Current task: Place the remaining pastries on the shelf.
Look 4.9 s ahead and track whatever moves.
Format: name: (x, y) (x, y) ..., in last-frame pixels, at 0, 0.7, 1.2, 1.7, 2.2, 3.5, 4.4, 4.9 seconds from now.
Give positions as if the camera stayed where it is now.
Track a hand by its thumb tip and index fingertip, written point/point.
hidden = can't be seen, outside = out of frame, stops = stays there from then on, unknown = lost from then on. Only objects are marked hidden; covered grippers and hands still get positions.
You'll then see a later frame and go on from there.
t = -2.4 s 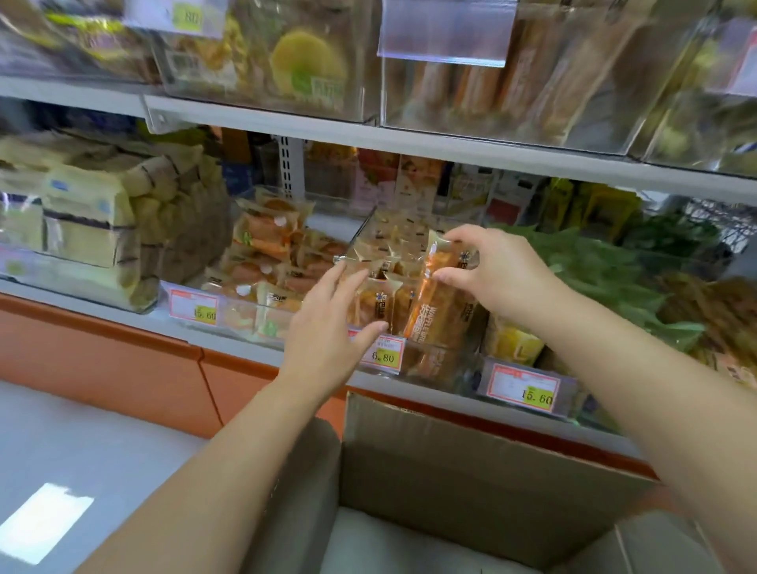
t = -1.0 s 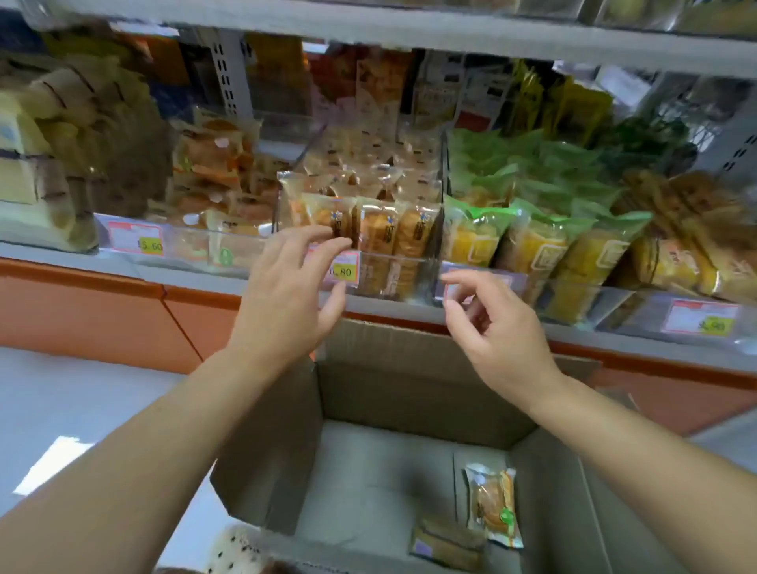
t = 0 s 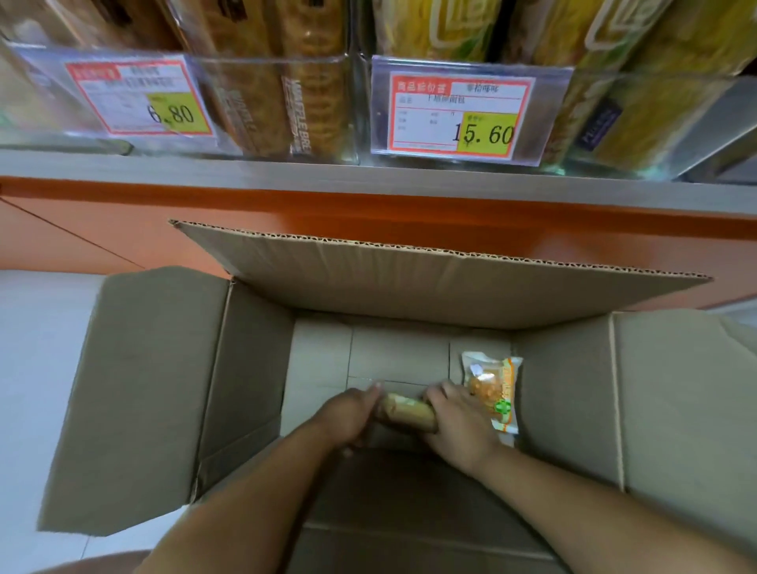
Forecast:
yellow rectangular cake packet: (407, 412) (377, 379) (366, 376) (364, 397) (339, 383) outside outside outside
round pastry in wrapper with green logo: (491, 389) (459, 431) (432, 398) (435, 387) (449, 347) outside outside outside
left hand: (384, 383)/(383, 409) (360, 380)/(359, 362) (353, 375)/(347, 362) (366, 405)/(374, 388) (341, 391)/(356, 357) outside outside (141, 147)/(138, 11)
right hand: (422, 430)/(420, 397) (451, 406)/(494, 387) (432, 376)/(459, 366) (448, 361)/(437, 358) (475, 340)/(457, 323) outside unknown

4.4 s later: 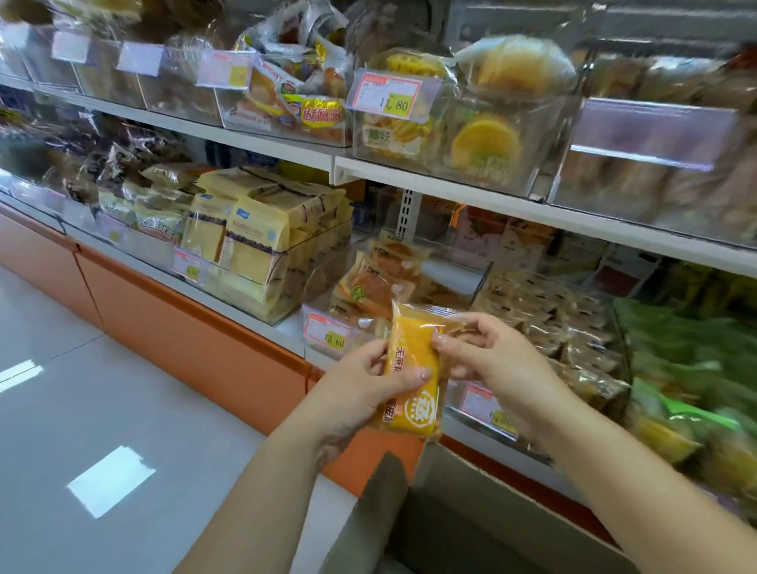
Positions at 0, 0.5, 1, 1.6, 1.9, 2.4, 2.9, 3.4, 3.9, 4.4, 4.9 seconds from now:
yellow rectangular cake packet: (415, 370) (625, 449) outside outside outside outside outside outside outside outside hidden
left hand: (429, 375)/(423, 350) (637, 499)/(605, 443) outside outside outside outside (689, 467)/(678, 391) (528, 395)/(527, 346) (523, 353)/(521, 333) (514, 330)/(504, 316) (507, 299)/(513, 294)
right hand: (430, 338)/(436, 321) (680, 437)/(661, 416) outside outside outside outside outside (551, 412)/(555, 376) (532, 362)/(535, 326) (541, 341)/(549, 317) (587, 333)/(566, 313)

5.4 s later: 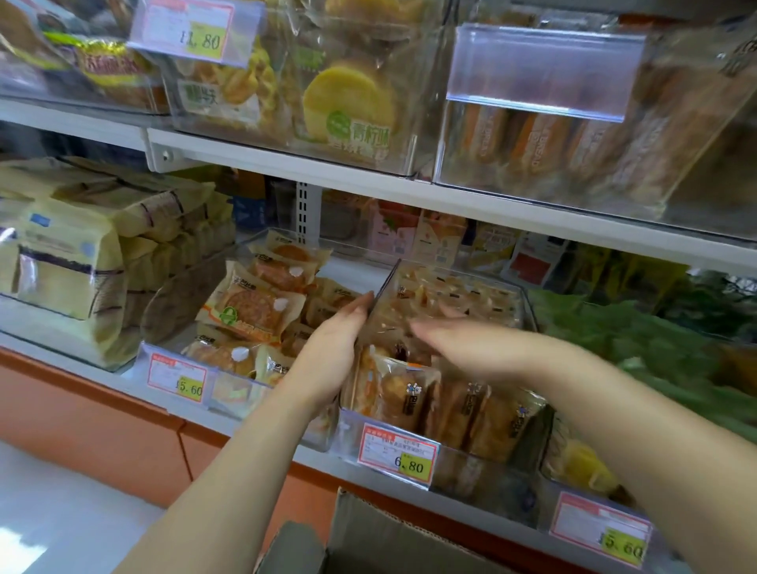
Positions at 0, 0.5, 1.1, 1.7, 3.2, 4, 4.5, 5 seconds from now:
left hand: (362, 301)/(377, 289) (362, 298)/(383, 289) (362, 298)/(386, 290) (363, 299)/(388, 292) (368, 292)/(381, 293) (396, 322)/(378, 291) (402, 323)/(385, 291) (626, 441)/(586, 362)
right hand: (409, 323)/(398, 317) (460, 331)/(442, 319) (420, 272)/(426, 286) (406, 286)/(405, 289) (458, 332)/(453, 313) (468, 375)/(455, 349) (512, 378)/(491, 340) (751, 456)/(720, 390)

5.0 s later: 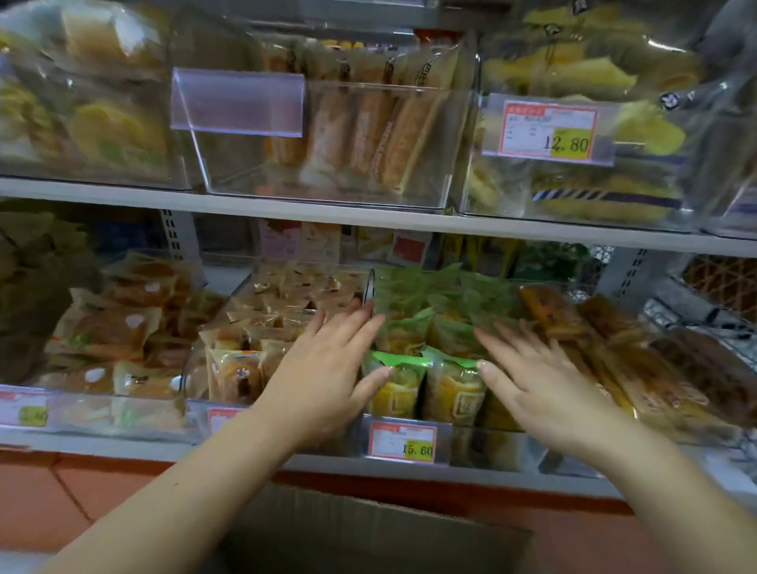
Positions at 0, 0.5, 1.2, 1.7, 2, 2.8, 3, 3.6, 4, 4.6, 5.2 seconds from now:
left hand: (393, 370)/(383, 318) (437, 345)/(431, 306) (423, 356)/(414, 306) (365, 346)/(361, 317) (373, 367)/(365, 325) stops
right hand: (479, 361)/(473, 319) (446, 353)/(445, 321) (452, 368)/(459, 319) (410, 380)/(408, 329) (431, 328)/(430, 297) (510, 350)/(505, 320) (525, 378)/(519, 339) (489, 376)/(474, 336) (514, 334)/(506, 321) (453, 322)/(458, 298) (439, 283)/(434, 278)

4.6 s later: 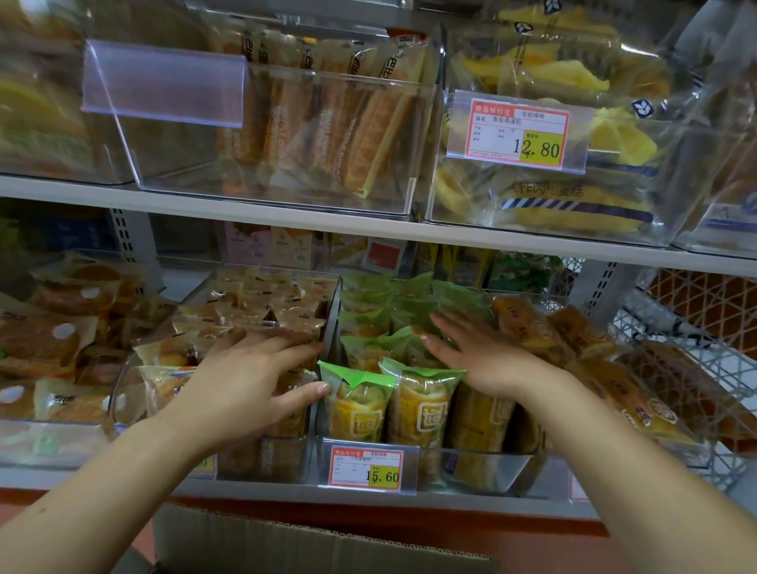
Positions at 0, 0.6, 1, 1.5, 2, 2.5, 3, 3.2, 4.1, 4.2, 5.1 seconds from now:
left hand: (328, 383)/(329, 334) (327, 383)/(329, 335) (323, 382)/(329, 332) (324, 383)/(328, 338) (347, 397)/(339, 318) (599, 415)/(572, 364) (583, 352)/(575, 320) (553, 349)/(553, 314) (564, 395)/(543, 346) (565, 398)/(544, 349) (566, 401)/(538, 352)
right hand: (421, 336)/(429, 309) (407, 294)/(403, 288) (388, 289)/(399, 272) (403, 293)/(416, 281) (539, 298)/(524, 281) (602, 407)/(594, 364) (606, 353)/(592, 325) (567, 351)/(563, 321) (575, 379)/(555, 349) (566, 358)/(557, 327) (625, 406)/(611, 374)

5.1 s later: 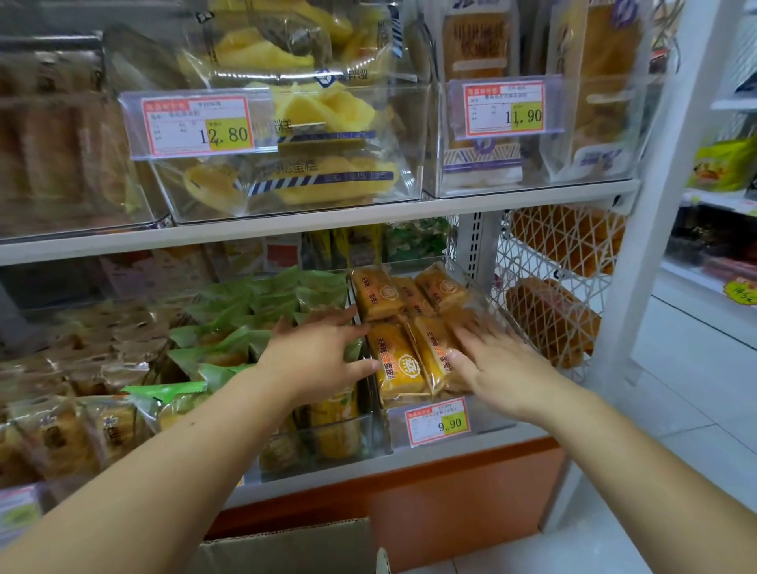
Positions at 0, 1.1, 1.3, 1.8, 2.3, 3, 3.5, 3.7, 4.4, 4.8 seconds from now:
left hand: (386, 359)/(373, 318) (386, 358)/(374, 316) (385, 358)/(375, 316) (385, 358)/(374, 316) (385, 358)/(372, 318) (249, 374)/(249, 308) outside outside outside outside
right hand: (448, 348)/(448, 321) (386, 319)/(385, 289) (391, 309)/(393, 280) (386, 353)/(391, 320) (430, 353)/(425, 324) (369, 315)/(382, 284) outside outside outside outside

